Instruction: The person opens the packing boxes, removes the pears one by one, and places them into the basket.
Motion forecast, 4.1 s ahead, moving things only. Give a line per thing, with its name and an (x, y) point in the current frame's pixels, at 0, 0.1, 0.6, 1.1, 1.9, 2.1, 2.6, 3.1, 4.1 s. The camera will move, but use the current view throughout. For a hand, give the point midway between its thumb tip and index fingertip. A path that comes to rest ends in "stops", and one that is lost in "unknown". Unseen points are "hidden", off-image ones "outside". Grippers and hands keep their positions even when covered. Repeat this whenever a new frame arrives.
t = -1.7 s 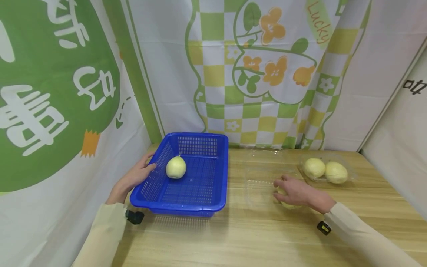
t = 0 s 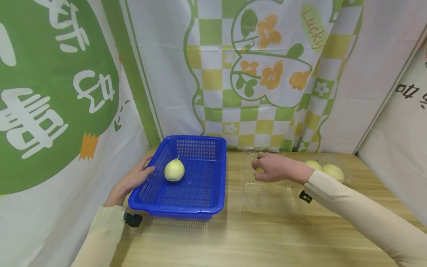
pale yellow pear: (265, 170) (263, 167) (248, 162) (236, 156) (214, 159) (211, 158) (202, 160) (194, 166) (194, 173)
right hand: (248, 172) (245, 170) (230, 164) (218, 159) (196, 158) (192, 156) (184, 158) (180, 163) (182, 172)

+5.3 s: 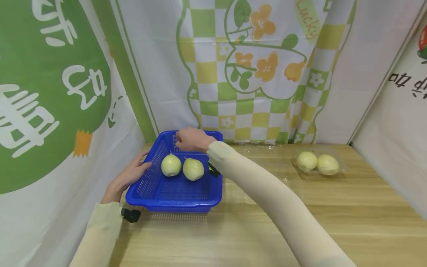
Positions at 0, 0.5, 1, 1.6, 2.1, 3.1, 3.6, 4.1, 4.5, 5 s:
left hand: (147, 155) (145, 156) (143, 154) (152, 153) (174, 156) (240, 181) (265, 180) (283, 172) (293, 173) (302, 172)
right hand: (177, 144) (177, 143) (185, 144) (205, 138) (233, 131) (300, 137) (319, 141) (333, 145) (335, 150) (337, 156)

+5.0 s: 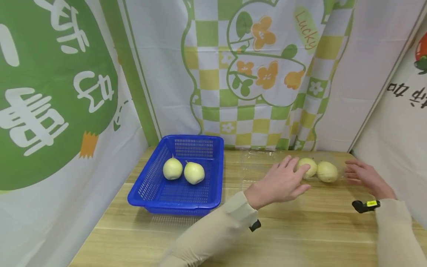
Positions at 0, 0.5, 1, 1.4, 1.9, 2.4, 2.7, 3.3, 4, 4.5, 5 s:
left hand: (301, 177) (304, 178) (305, 176) (306, 174) (308, 173) (311, 174) (312, 180) (314, 185) (319, 184) (321, 182) (326, 181)
right hand: (337, 162) (338, 168) (338, 168) (336, 170) (333, 170) (331, 169) (331, 169) (332, 172) (333, 174) stops

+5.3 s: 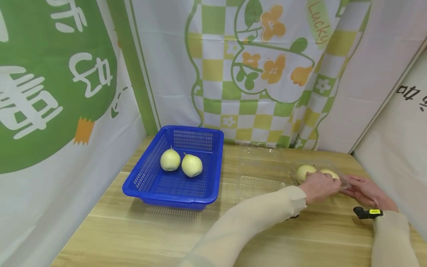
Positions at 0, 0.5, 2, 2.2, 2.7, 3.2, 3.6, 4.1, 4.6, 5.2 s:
pale yellow pear: (330, 179) (329, 179) (330, 180) (330, 180) (329, 179) (329, 180) (330, 180) (333, 182) (333, 186) (333, 187)
left hand: (325, 183) (324, 186) (326, 184) (324, 184) (325, 184) (325, 180) (325, 179) (324, 179) (328, 167) (326, 169)

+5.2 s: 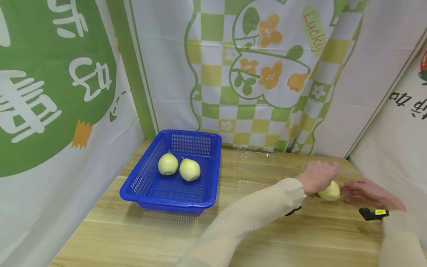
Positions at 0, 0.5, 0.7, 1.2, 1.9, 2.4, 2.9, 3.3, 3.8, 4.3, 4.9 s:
pale yellow pear: (330, 191) (330, 193) (332, 194) (332, 195) (333, 198) stops
left hand: (322, 173) (324, 175) (325, 173) (321, 167) (303, 150) (288, 144) (275, 140) (258, 135) (228, 136) (213, 137) (188, 137)
right hand: (335, 184) (329, 179) (328, 179) (322, 177) (325, 179) (325, 181) (326, 182) (327, 183) stops

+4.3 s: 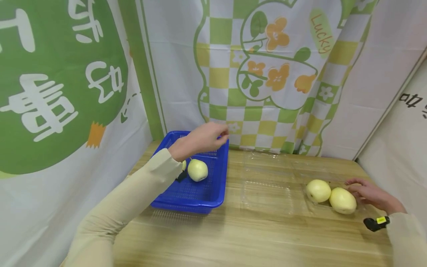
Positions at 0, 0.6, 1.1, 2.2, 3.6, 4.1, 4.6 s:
left hand: (221, 138) (197, 137) (181, 139) (157, 144) (157, 148) stops
right hand: (336, 184) (337, 183) (336, 178) (322, 187) (315, 193) stops

